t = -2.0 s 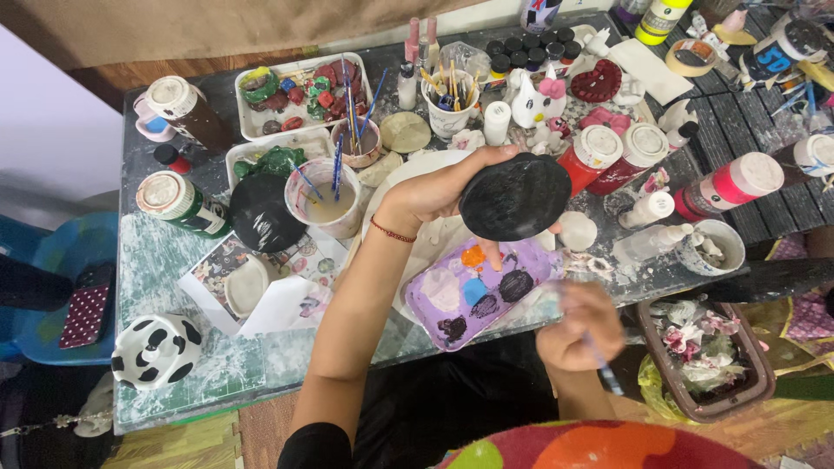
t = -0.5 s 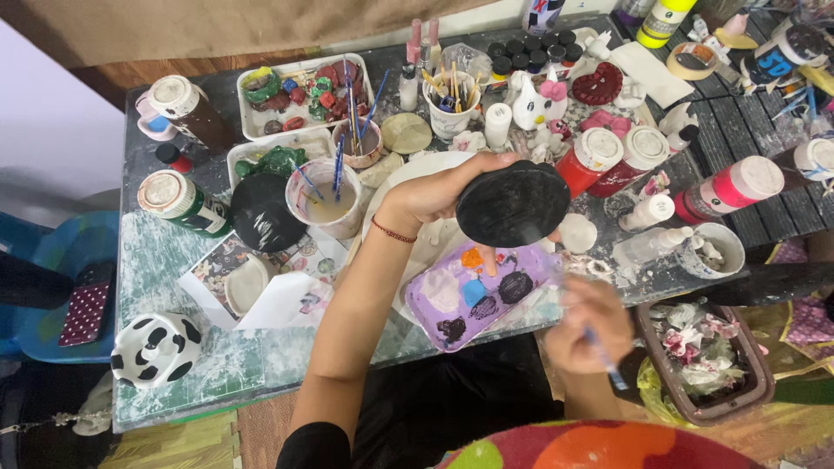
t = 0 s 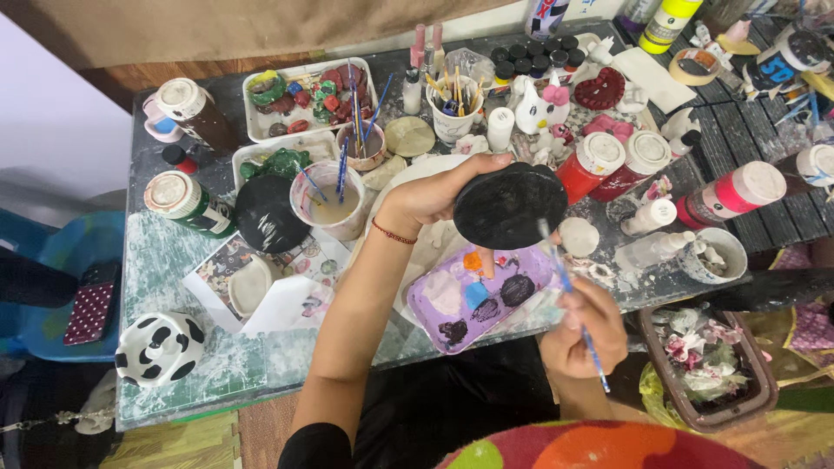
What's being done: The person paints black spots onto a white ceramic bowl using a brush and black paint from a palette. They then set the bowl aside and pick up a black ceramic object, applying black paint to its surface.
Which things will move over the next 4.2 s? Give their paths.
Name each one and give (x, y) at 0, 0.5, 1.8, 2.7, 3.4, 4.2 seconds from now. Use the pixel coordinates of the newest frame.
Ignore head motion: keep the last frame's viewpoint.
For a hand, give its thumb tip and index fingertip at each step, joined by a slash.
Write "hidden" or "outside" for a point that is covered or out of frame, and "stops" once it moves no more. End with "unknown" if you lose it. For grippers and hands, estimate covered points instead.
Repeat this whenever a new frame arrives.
blue-handled paintbrush: (575, 305) (572, 333) (613, 288) (646, 311) (667, 291) (668, 294)
right hand: (568, 304)/(566, 287) (557, 317)/(544, 308) (627, 287)/(625, 281) (658, 305)/(661, 296) (674, 285)/(669, 277) (675, 286)/(670, 277)

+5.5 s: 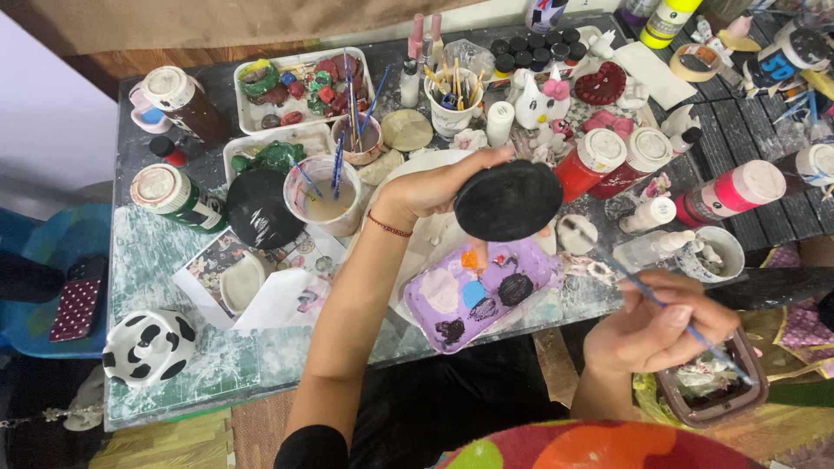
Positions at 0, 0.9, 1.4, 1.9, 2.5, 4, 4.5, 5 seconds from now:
black oval ceramic piece: (508, 201) (492, 134) (503, 143) (512, 162) (512, 163) (263, 110) (516, 143) (527, 160)
blue-handled paintbrush: (659, 302) (592, 301) (537, 352) (557, 349) (537, 380) (375, 161) (546, 323) (563, 363)
left hand: (504, 148)/(520, 200) (457, 94)/(518, 113) (472, 100)/(535, 141) (492, 115)/(536, 173) (491, 115)/(537, 176) (190, 72)/(289, 89) (475, 97)/(528, 124) (496, 117)/(541, 160)
right hand: (685, 303)/(676, 295) (602, 306)/(605, 303) (526, 348)/(530, 343) (549, 338)/(549, 333) (516, 361)/(522, 362) (374, 150)/(382, 156) (552, 315)/(553, 314) (545, 352)/(548, 351)

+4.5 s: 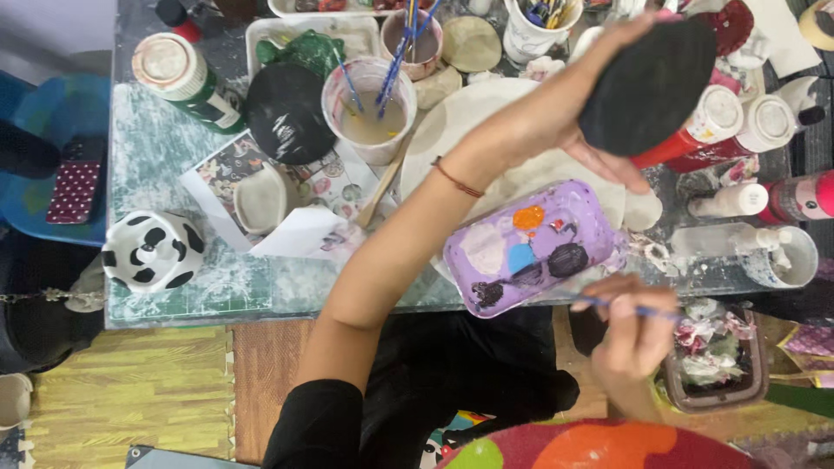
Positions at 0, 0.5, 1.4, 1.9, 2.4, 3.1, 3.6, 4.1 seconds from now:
black oval ceramic piece: (649, 86) (648, 110) (645, 115) (642, 116) (653, 143) (661, 187) (654, 188) (648, 187)
blue-handled paintbrush: (612, 304) (614, 345) (630, 343) (614, 344) (708, 346) (832, 350) (752, 341) (746, 316)
left hand: (628, 9)/(663, 62) (642, 44)/(655, 113) (650, 47)/(656, 121) (648, 44)/(660, 118) (666, 62)/(686, 156) (693, 119)/(685, 197) (675, 121)/(669, 193) (679, 120)/(676, 182)
right hand: (623, 297)/(623, 296) (597, 331)/(597, 329) (602, 320)/(610, 319) (596, 324)/(603, 323) (744, 352)/(723, 345) (827, 324)/(812, 318) (760, 329)/(766, 323) (753, 308)/(752, 302)

